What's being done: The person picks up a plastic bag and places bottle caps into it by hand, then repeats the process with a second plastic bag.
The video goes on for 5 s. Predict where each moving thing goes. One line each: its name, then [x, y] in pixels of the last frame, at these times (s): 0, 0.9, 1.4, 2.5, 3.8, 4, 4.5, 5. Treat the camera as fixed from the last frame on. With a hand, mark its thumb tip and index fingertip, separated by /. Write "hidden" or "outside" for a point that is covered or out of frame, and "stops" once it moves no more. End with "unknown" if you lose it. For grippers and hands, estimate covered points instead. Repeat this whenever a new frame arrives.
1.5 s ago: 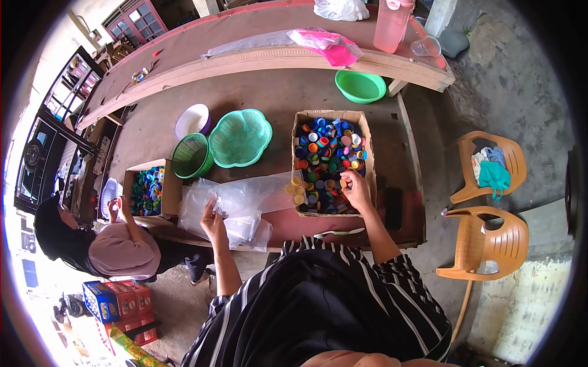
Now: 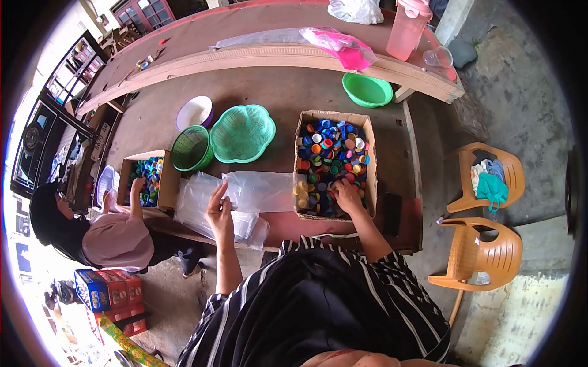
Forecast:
clear plastic bag: [259, 192] [281, 203] [282, 202] [313, 183] [296, 203] [295, 204] [292, 194] [265, 164]
handful of yellow bottle caps: hidden [332, 188] [331, 188] [344, 188] [344, 194] [343, 194] [347, 190] [350, 189]
left hand: [227, 200]/[226, 183] [255, 215]/[257, 197] [257, 217]/[258, 198] [297, 191]/[305, 171] [284, 212]/[290, 202] [282, 215]/[288, 198] [276, 204]/[284, 184] [245, 174]/[248, 150]
right hand: [335, 191]/[336, 187] [335, 188]/[337, 185] [334, 187]/[331, 181] [347, 187]/[343, 182] [348, 192]/[344, 187] [347, 193]/[344, 189] [350, 190]/[347, 187] [353, 187]/[349, 181]

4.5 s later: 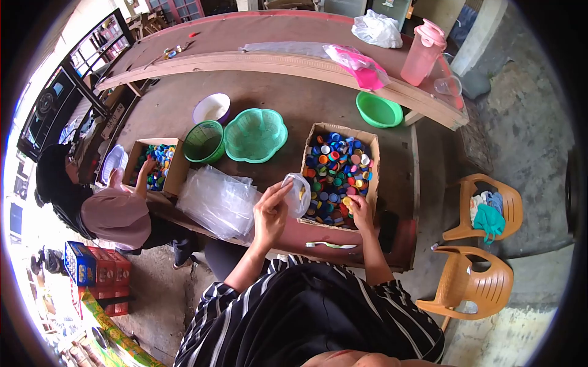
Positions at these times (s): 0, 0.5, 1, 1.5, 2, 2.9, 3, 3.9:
clear plastic bag: [297, 195] [278, 161] [293, 183] [313, 197] [304, 206] [310, 199] [310, 195] [322, 191]
handful of yellow bottle caps: [347, 202] [351, 202] [348, 206] hidden hidden [275, 214] [273, 210] [281, 200]
left hand: [281, 201]/[291, 183] [258, 168]/[265, 146] [281, 186]/[290, 172] [308, 205]/[312, 183] [278, 215]/[284, 212] [270, 204]/[283, 200] [268, 201]/[280, 196] [273, 189]/[282, 187]
right hand: [350, 202]/[348, 199] [354, 200]/[350, 194] [347, 196]/[344, 197] [316, 210]/[313, 202] [313, 210]/[308, 206] [335, 194]/[328, 187] [337, 191]/[331, 184] [360, 199]/[363, 196]

